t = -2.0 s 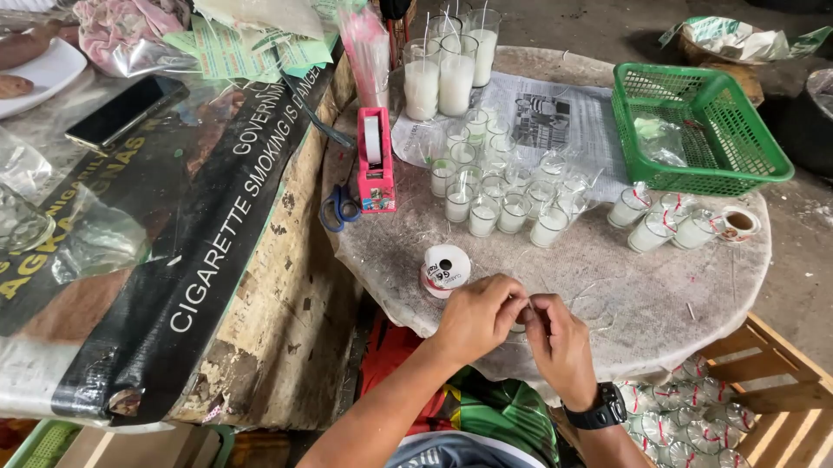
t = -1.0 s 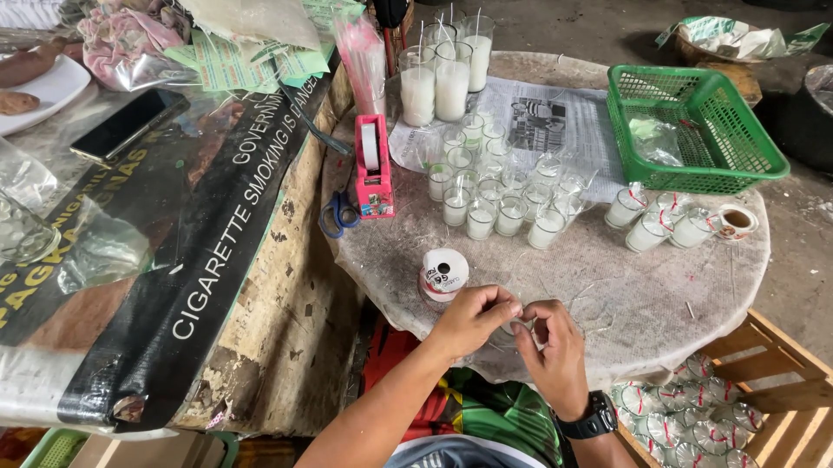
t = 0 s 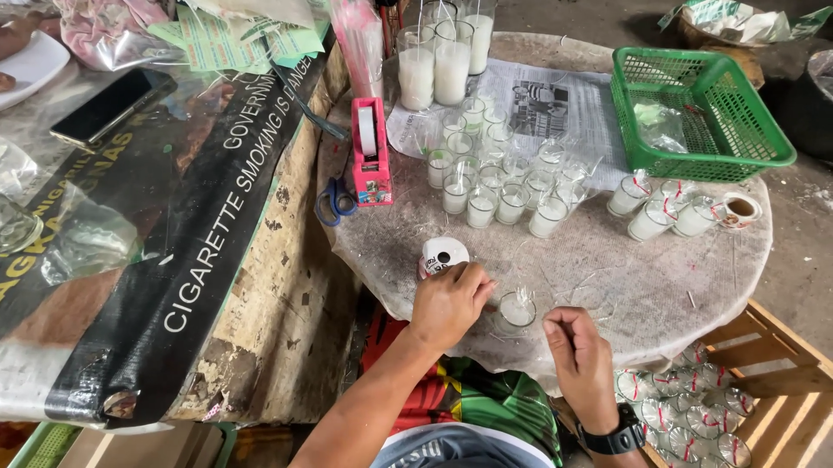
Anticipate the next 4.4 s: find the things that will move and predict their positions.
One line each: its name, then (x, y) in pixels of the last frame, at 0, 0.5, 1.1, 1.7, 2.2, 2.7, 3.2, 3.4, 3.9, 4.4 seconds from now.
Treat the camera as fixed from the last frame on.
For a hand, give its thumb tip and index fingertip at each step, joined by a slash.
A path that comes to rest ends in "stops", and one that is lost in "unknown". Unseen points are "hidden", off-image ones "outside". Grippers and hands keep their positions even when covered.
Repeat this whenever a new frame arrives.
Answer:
blue-handled scissors: (337, 195) (337, 195) (340, 200) (356, 266) (447, 341) (483, 375) (495, 362) (488, 356) (325, 226) (365, 225)
small glass candle in clear wrap: (517, 312) (517, 312) (513, 315) (520, 311) (510, 309) (512, 307) (512, 307) (512, 307) (512, 307) (526, 294)
left hand: (494, 283)/(476, 287) (442, 266)/(424, 256) (324, 193)/(320, 185) (369, 291)/(369, 266) (444, 392)/(455, 353) (457, 404)/(470, 407) (480, 393)/(488, 390) (475, 392)/(486, 382) (350, 247)/(323, 242) (366, 219)/(359, 218)
right hand: (549, 327)/(547, 322) (540, 337)/(554, 312) (516, 326)/(532, 301) (511, 320)/(515, 296) (519, 302)/(511, 297) (559, 305)/(545, 301) (572, 330)/(557, 325) (591, 323)/(580, 314) (512, 333)/(516, 279) (521, 310)/(534, 279)

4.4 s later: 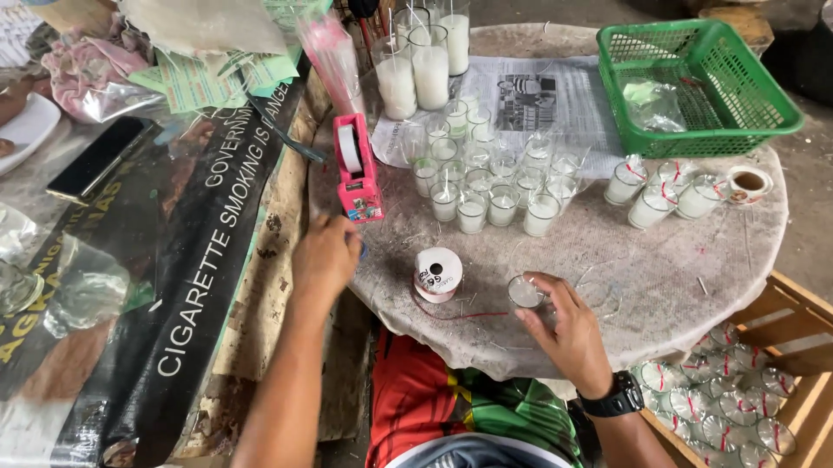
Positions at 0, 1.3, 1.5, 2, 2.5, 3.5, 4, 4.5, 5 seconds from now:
small glass candle in clear wrap: (526, 295) (557, 302) (550, 300) (503, 304) stops
left hand: (359, 235)/(353, 234) (500, 312)/(500, 302) (493, 313)/(498, 298) (475, 278)/(473, 277) (491, 275)/(484, 272) (493, 310)/(484, 309) (502, 314)/(500, 311) (501, 303)/(497, 309) (508, 286)/(502, 279)
right hand: (521, 312)/(533, 278) (553, 316)/(575, 289) (545, 314)/(568, 290) (506, 316)/(517, 275) (519, 267)/(516, 270) (537, 305)/(539, 300) (520, 311)/(499, 266) (516, 304)/(521, 302) (527, 296)/(522, 296)

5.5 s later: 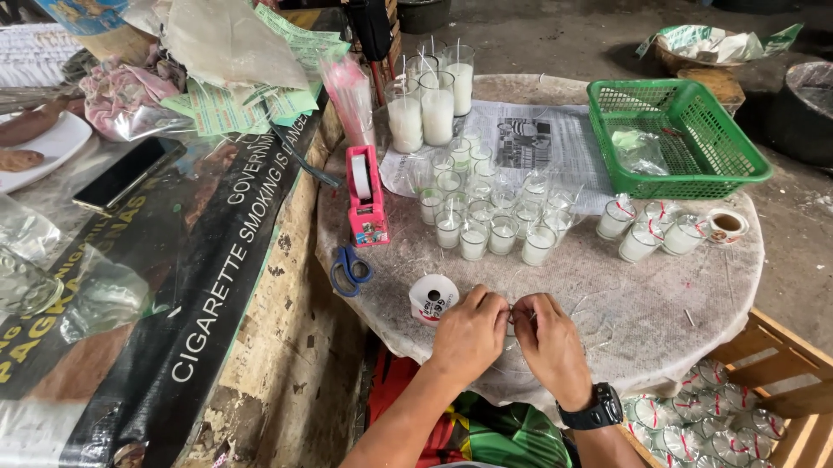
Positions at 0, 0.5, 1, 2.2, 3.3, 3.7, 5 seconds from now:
blue-handled scissors: (348, 265) (348, 265) (348, 265) (348, 265) (355, 258) (326, 279) (482, 369)
small glass candle in clear wrap: (509, 333) (509, 333) (509, 333) (497, 319) stops
left hand: (504, 311)/(500, 312) (504, 312)/(498, 315) (493, 335)/(485, 340) (503, 342)/(489, 353) (360, 268)/(342, 258) (335, 298)/(340, 277) (485, 399)/(478, 390)
right hand: (523, 316)/(520, 316) (519, 318)/(517, 321) (521, 315)/(520, 314) (505, 303)/(498, 305) (492, 335)/(513, 291) (499, 333)/(510, 291) (524, 324)/(522, 322)

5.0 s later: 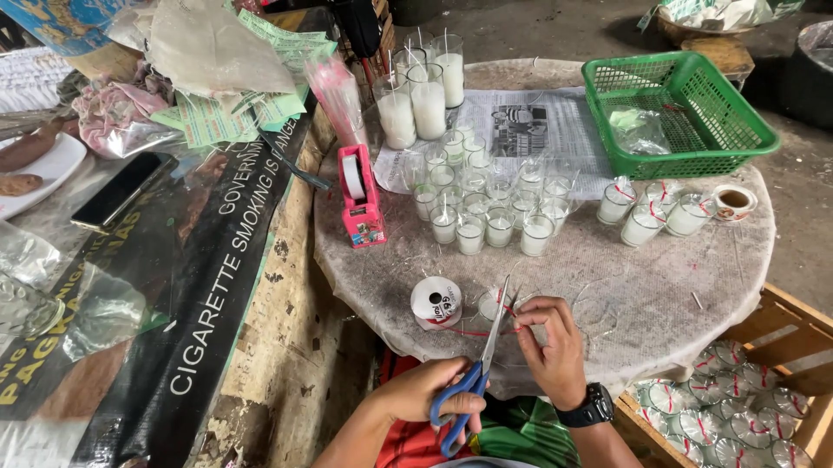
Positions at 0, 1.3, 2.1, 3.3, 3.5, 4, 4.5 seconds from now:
blue-handled scissors: (479, 372) (445, 323) (415, 313) (320, 264) (324, 248) stops
small glass candle in clear wrap: (493, 308) (489, 308) (527, 305) (668, 234) stops
small glass candle in clear wrap: (535, 234) (535, 234) (535, 234) (535, 234) (529, 235) (518, 300) (503, 302)
left hand: (483, 404)/(477, 394) (403, 346)/(420, 306) (433, 351)/(400, 312) (325, 266)/(308, 257) (321, 250)/(310, 245) (385, 240)/(384, 237) (408, 217)/(399, 218)
right hand: (522, 323)/(520, 321) (500, 303)/(488, 297) (508, 311)/(524, 287) (555, 250)/(555, 225) (534, 258)/(540, 235) (521, 317)/(525, 303) (509, 326)/(514, 300)

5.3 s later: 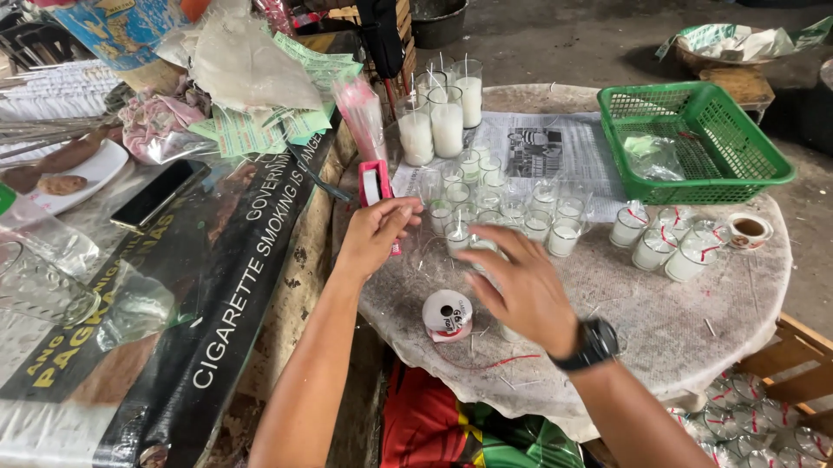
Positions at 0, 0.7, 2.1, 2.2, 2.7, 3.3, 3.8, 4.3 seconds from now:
left hand: (407, 209)/(421, 202) (335, 177)/(359, 170) (470, 223)/(455, 170) (484, 242)/(503, 244) (460, 301)/(465, 281) (487, 330)/(505, 298) (504, 321)/(496, 327) (482, 339)/(485, 304)
right hand: (471, 272)/(459, 255) (429, 250)/(431, 245) (486, 179)/(479, 177) (483, 190)/(476, 187) (509, 335)/(529, 266) (494, 347)/(513, 292) (516, 340)/(516, 299) (495, 348)/(505, 303)

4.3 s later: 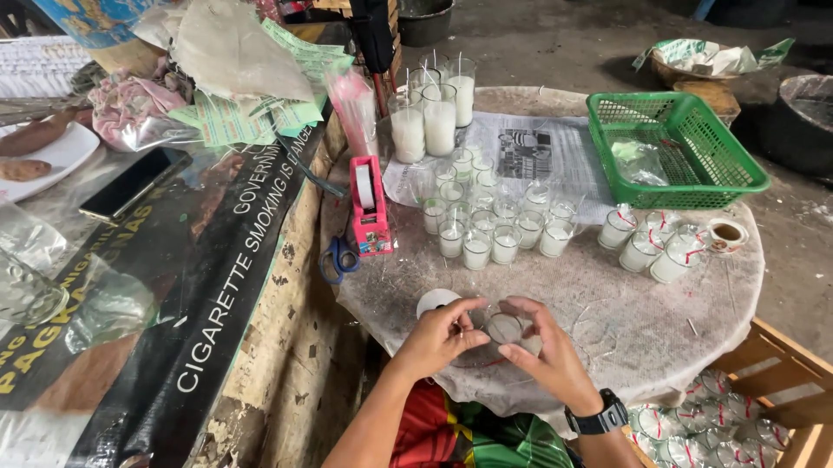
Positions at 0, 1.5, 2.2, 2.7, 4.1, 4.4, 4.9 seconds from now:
left hand: (487, 339)/(489, 303) (493, 341)/(496, 301) (506, 332)/(494, 333) (507, 326)/(505, 327) (500, 327)/(493, 334) (498, 336)/(499, 332) (493, 338)/(498, 334)
right hand: (500, 348)/(509, 302) (505, 347)/(505, 303) (513, 326)/(506, 327) (523, 334)/(513, 313) (510, 345)/(504, 326) (511, 337)/(512, 333) (510, 344)/(510, 343)

